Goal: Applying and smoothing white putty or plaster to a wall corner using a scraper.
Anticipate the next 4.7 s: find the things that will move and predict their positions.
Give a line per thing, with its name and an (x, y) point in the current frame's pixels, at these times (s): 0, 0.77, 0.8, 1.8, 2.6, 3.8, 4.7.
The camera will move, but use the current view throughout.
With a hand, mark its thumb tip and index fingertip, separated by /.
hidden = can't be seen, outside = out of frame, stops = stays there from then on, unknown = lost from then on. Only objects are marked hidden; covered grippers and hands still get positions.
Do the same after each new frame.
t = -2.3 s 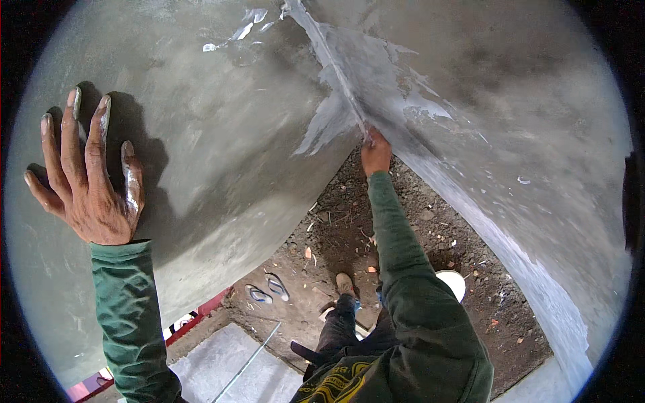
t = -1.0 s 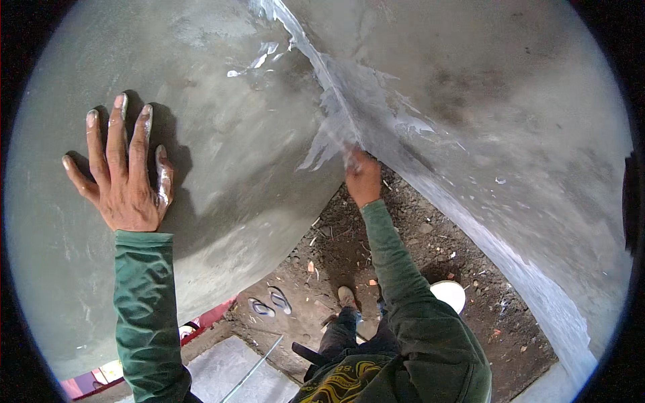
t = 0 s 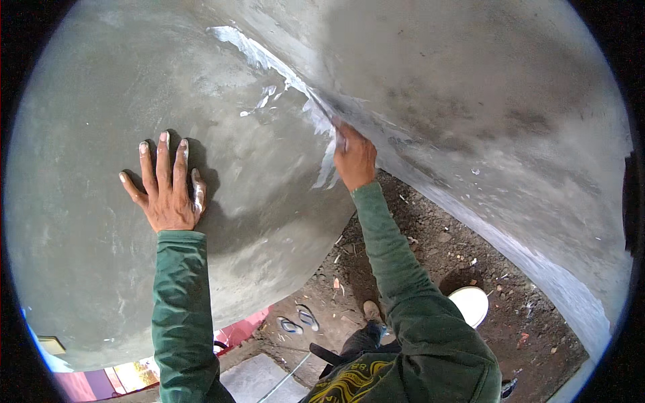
red plastic putty scraper: (324, 109) (290, 119) (300, 112) (261, 105) (238, 45) (292, 106) (333, 150)
right hand: (341, 141)/(336, 126) (313, 145)/(306, 123) (318, 138)/(312, 116) (296, 127)/(282, 100) (264, 93)/(254, 72) (308, 148)/(302, 124) (331, 154)/(332, 148)

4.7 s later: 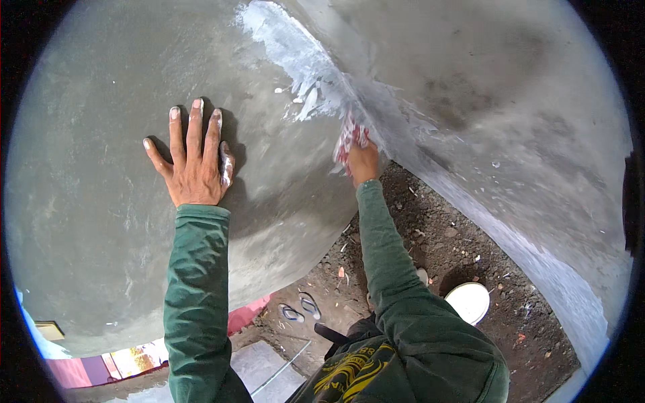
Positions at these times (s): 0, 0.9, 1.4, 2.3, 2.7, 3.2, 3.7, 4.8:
red plastic putty scraper: (350, 139) (308, 133) (320, 125) (352, 120) (340, 157) (318, 171) (318, 147) (322, 182)
right hand: (348, 143)/(348, 137) (322, 162)/(317, 135) (335, 147)/(329, 121) (354, 147)/(357, 133) (349, 176)/(348, 159) (330, 192)/(328, 177) (323, 155)/(321, 153) (328, 203)/(329, 190)

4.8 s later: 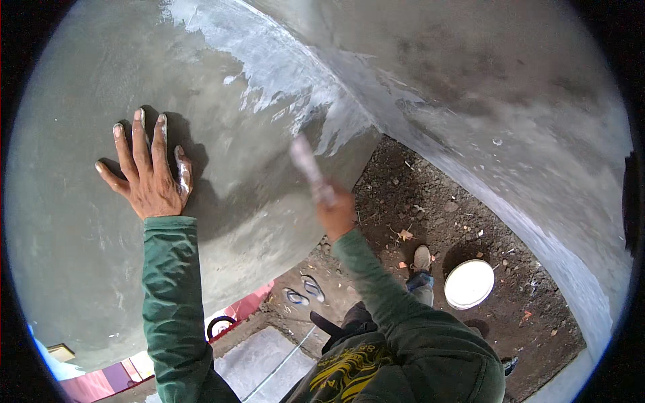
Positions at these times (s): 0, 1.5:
red plastic putty scraper: (307, 163) (229, 35)
right hand: (315, 186)/(317, 172) (260, 89)/(245, 67)

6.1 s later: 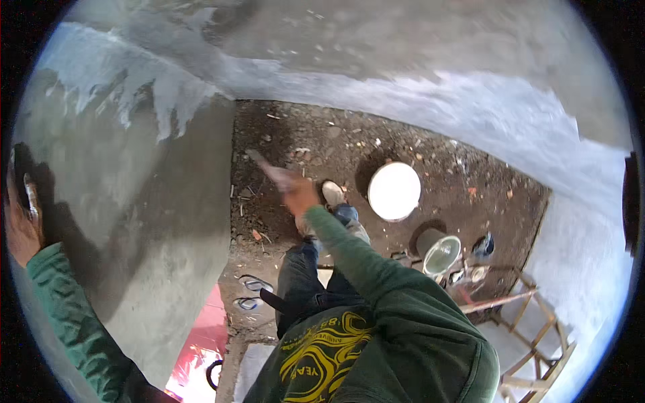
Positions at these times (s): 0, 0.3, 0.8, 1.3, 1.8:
red plastic putty scraper: (270, 170) (405, 224) (400, 190) (394, 186) (415, 209)
right hand: (291, 186)/(284, 173) (406, 233)/(409, 225) (405, 200)/(400, 192) (397, 198)/(393, 191) (420, 215)/(418, 208)

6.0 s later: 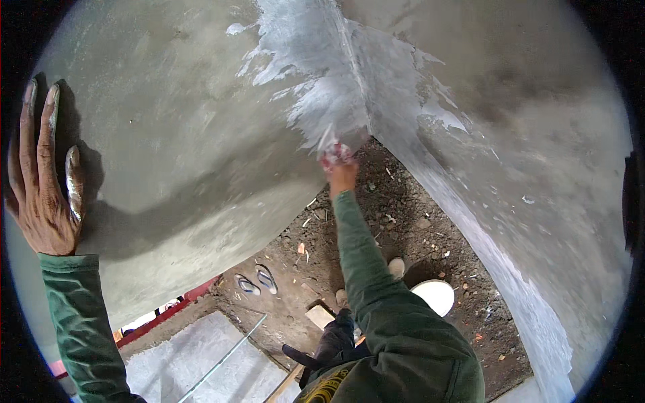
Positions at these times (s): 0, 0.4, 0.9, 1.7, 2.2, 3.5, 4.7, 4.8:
red plastic putty scraper: (334, 151) (359, 153) (317, 115) (286, 132) (370, 113) (380, 70) (389, 88) (391, 84)
left hand: (68, 145)/(57, 96) (78, 130)/(63, 79) (79, 137)/(59, 82) (87, 136)/(71, 79) unknown
right hand: (336, 150)/(334, 146) (370, 156)/(368, 152) (320, 136)/(322, 126) (302, 159)/(307, 134) (375, 114)/(376, 115) (389, 89)/(387, 74) (391, 108)/(390, 93) (395, 104)/(396, 91)

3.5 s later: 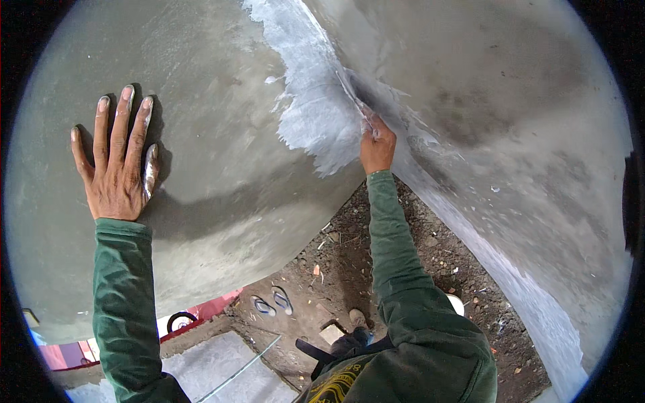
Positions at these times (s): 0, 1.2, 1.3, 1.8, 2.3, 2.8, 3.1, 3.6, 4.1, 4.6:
red plastic putty scraper: (360, 109) (369, 122) (371, 119) (344, 163) (350, 149) (358, 176) (373, 167) (333, 191) (356, 148) (331, 164)
right hand: (367, 123)/(366, 111) (371, 138)/(370, 126) (375, 135)/(376, 124) (346, 173)/(342, 165) (348, 149)/(345, 147) (359, 177)/(357, 175) (345, 182)/(349, 176) (343, 188)/(341, 187) (362, 147)/(362, 143) (333, 167)/(332, 164)

